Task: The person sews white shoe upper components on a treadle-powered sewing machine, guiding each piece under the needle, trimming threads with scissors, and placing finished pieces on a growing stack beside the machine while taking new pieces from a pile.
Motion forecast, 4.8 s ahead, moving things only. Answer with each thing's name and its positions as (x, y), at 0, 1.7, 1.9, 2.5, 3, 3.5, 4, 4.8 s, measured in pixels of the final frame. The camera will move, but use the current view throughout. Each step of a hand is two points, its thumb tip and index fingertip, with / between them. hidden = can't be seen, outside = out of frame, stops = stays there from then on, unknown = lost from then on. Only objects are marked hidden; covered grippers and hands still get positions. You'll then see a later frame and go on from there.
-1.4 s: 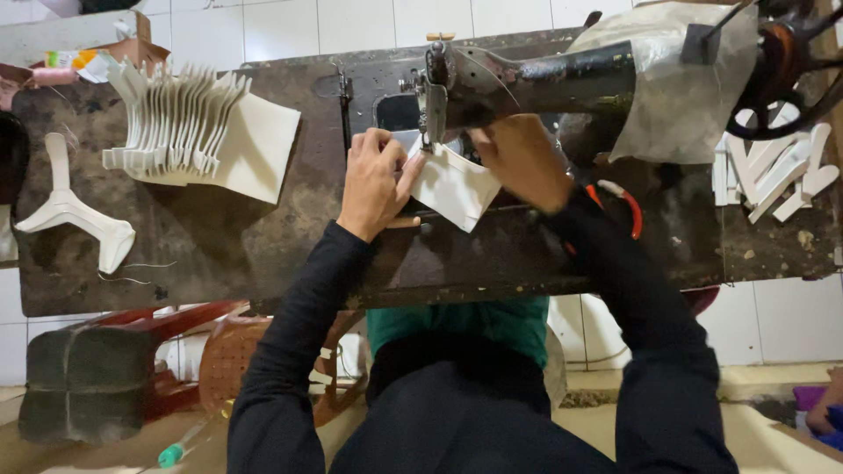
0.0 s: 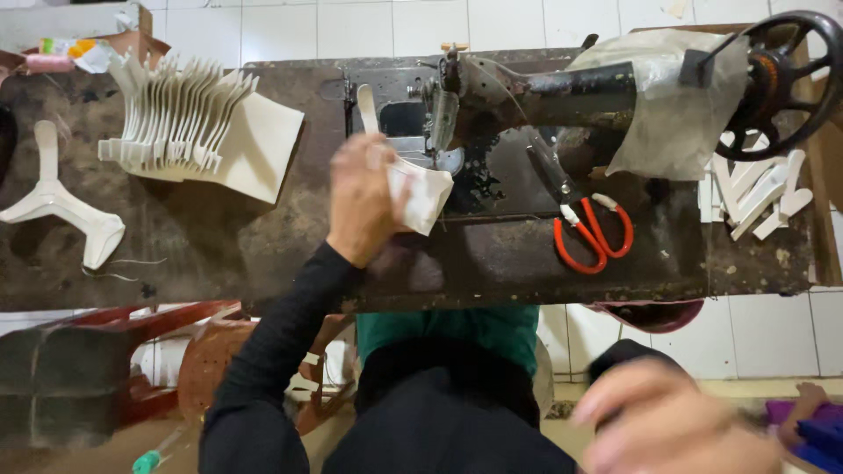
white shoe piece with long tab: (411, 188) (371, 138) (372, 139) (379, 116) (390, 101) (370, 147) (419, 192) (451, 189)
black sewing machine handwheel: (780, 84) (770, 82) (770, 87) (751, 91) stops
left hand: (407, 181)/(389, 159) (421, 189)/(436, 157) (423, 188)/(439, 154) (410, 179)/(418, 161) (398, 163)/(410, 148) (424, 184)/(420, 163) (420, 160)/(419, 142) (424, 173)/(416, 158)
right hand: (665, 454)/(646, 453) (782, 57)/(778, 59) (785, 50)/(772, 55) (499, 156)/(496, 140) (471, 120)/(469, 90) (469, 135)/(468, 112) (469, 131)/(469, 115) (468, 124)/(471, 87)

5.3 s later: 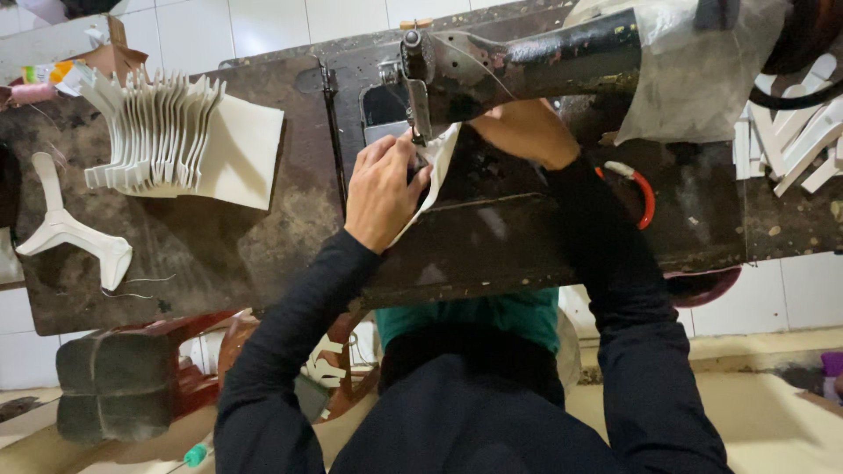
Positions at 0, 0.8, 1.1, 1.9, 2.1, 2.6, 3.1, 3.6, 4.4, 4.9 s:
white shoe piece with long tab: (439, 165) (475, 157) (461, 137) (390, 107) (366, 109) (352, 158) (414, 176) (362, 143) (357, 127) (352, 131)
left hand: (429, 173)/(414, 134) (416, 198)/(404, 134) (421, 196)/(405, 150) (402, 159)/(403, 128) (402, 180)/(398, 145) (419, 186)/(409, 167) (442, 178)/(412, 155) (419, 173)/(407, 144) (413, 165)/(401, 105) (199, 197)/(170, 197)
right hand: (470, 126)/(486, 126) (469, 119)/(474, 112) (460, 110)/(460, 68) (464, 125)/(455, 122) (465, 122)/(462, 127) (460, 119)/(459, 122) (461, 121)/(462, 124) (463, 125)/(466, 131) unknown

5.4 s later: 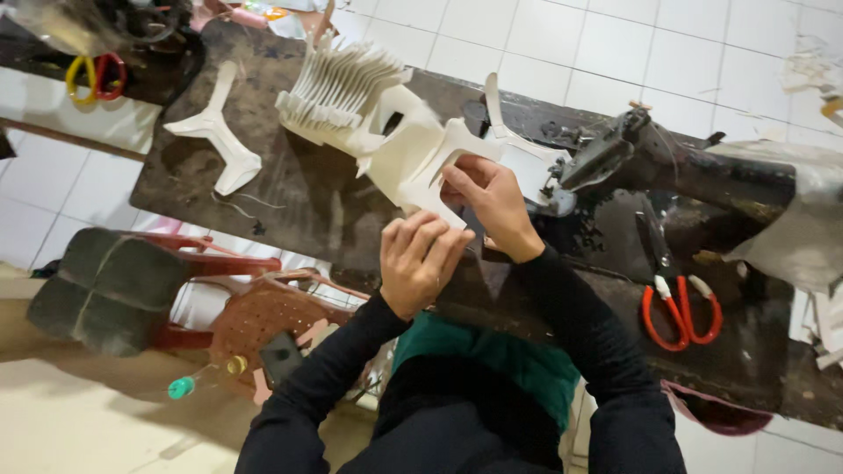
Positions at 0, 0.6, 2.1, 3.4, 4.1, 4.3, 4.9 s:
white shoe panel with U-shaped trim: (424, 169) (433, 165) (559, 243) (573, 254) (586, 241) stops
left hand: (465, 231)/(457, 226) (388, 169)/(377, 162) (533, 249)/(526, 225) (551, 256)/(551, 249) (563, 239)/(565, 228) (564, 238)/(566, 227) (572, 238)/(571, 228)
right hand: (452, 168)/(441, 165) (445, 156)/(445, 154) (580, 244)/(575, 225) (588, 212)/(594, 202) (638, 156)/(651, 126) (615, 175)/(631, 146) (670, 247)/(681, 221)

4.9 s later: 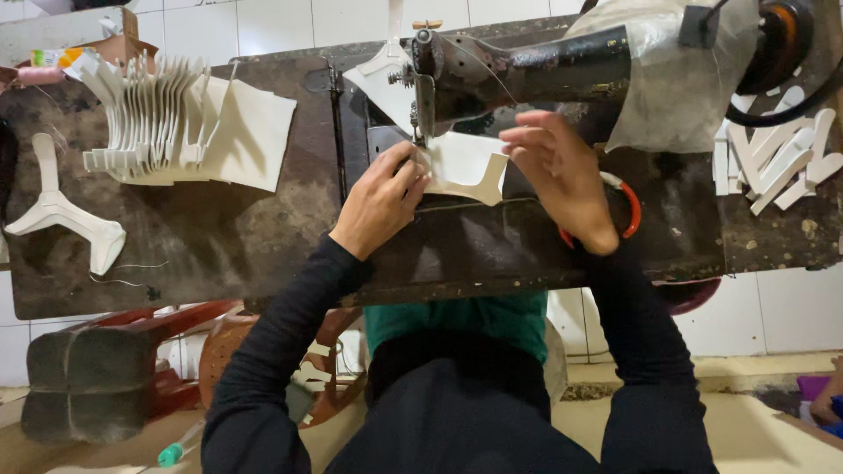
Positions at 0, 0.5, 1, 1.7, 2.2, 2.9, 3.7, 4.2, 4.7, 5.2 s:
white shoe piece with long tab: (386, 79) (386, 79) (387, 71) (339, 43) (141, 241) (52, 227) stops
white shoe panel with U-shaped trim: (461, 167) (463, 163) (451, 149) (451, 149) (451, 149) (451, 149) (451, 149) (456, 161) (446, 148) (453, 150)
red-handled scissors: (607, 187) (578, 192) (527, 192) (543, 168) (573, 179) stops
left hand: (424, 181)/(417, 171) (420, 171)/(413, 162) (397, 43)/(350, 4) (320, 16)/outside (34, 263)/outside (10, 254)/outside (308, 231)/(300, 214) (413, 200)/(420, 168) (404, 183)/(411, 162) (438, 178)/(441, 151)
right hand: (516, 155)/(518, 121) (590, 214)/(608, 179) (512, 216)/(541, 185) (518, 195)/(543, 173) (147, 273)/(125, 239) (62, 293)/(22, 242) (408, 254)/(409, 239) (489, 199)/(507, 162) (427, 171)/(427, 153) (441, 170)/(443, 151)

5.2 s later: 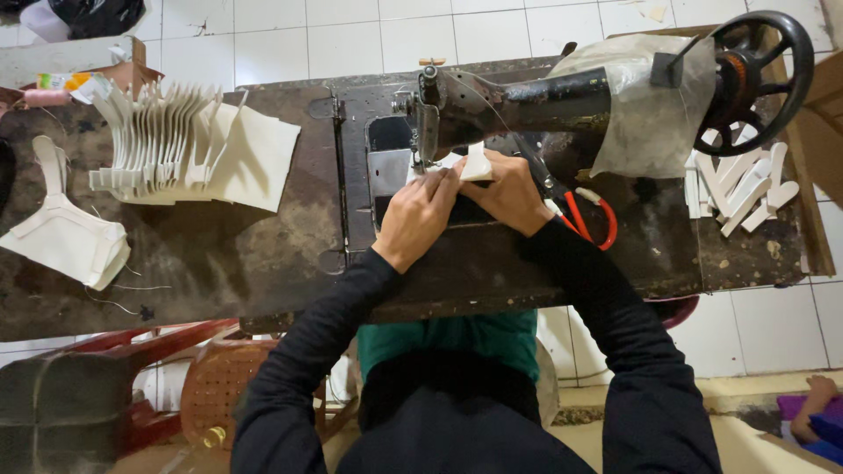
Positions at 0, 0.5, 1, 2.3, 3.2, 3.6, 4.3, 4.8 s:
left hand: (455, 188)/(458, 165) (456, 213)/(461, 186) (462, 202)/(464, 178) (439, 196)/(450, 180) (446, 213)/(449, 196) (442, 211)/(457, 188) (439, 192)/(453, 177) (427, 185)/(436, 174)
right hand: (455, 183)/(457, 165) (484, 143)/(486, 140) (478, 147)/(476, 151) (480, 152)/(477, 150) (478, 220)/(478, 207) (479, 211)/(476, 195) (482, 205)/(474, 185) (471, 211)/(461, 194)

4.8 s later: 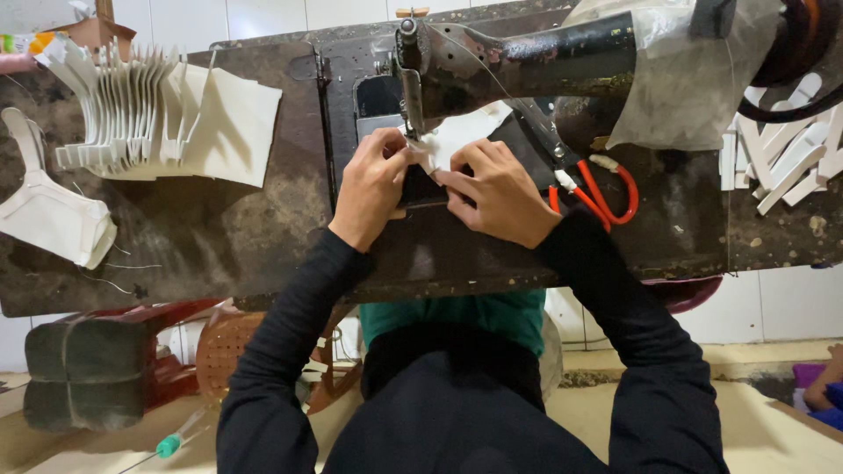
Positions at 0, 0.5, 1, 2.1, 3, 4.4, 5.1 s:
white shoe panel with U-shaped trim: (458, 136) (463, 135) (449, 145) (366, 146) (364, 109) (350, 113) (350, 113)
left hand: (404, 166)/(413, 154) (411, 161)/(394, 129) (409, 150)/(403, 117) (416, 179)/(406, 169) (407, 150)/(390, 138) (460, 217)/(474, 215) (613, 239)/(631, 234)
right hand: (453, 197)/(440, 178) (435, 203)/(421, 185) (459, 108)/(449, 83) (448, 111)/(444, 103) (510, 143)/(506, 128) (620, 256)/(625, 256) (789, 188)/(807, 185)

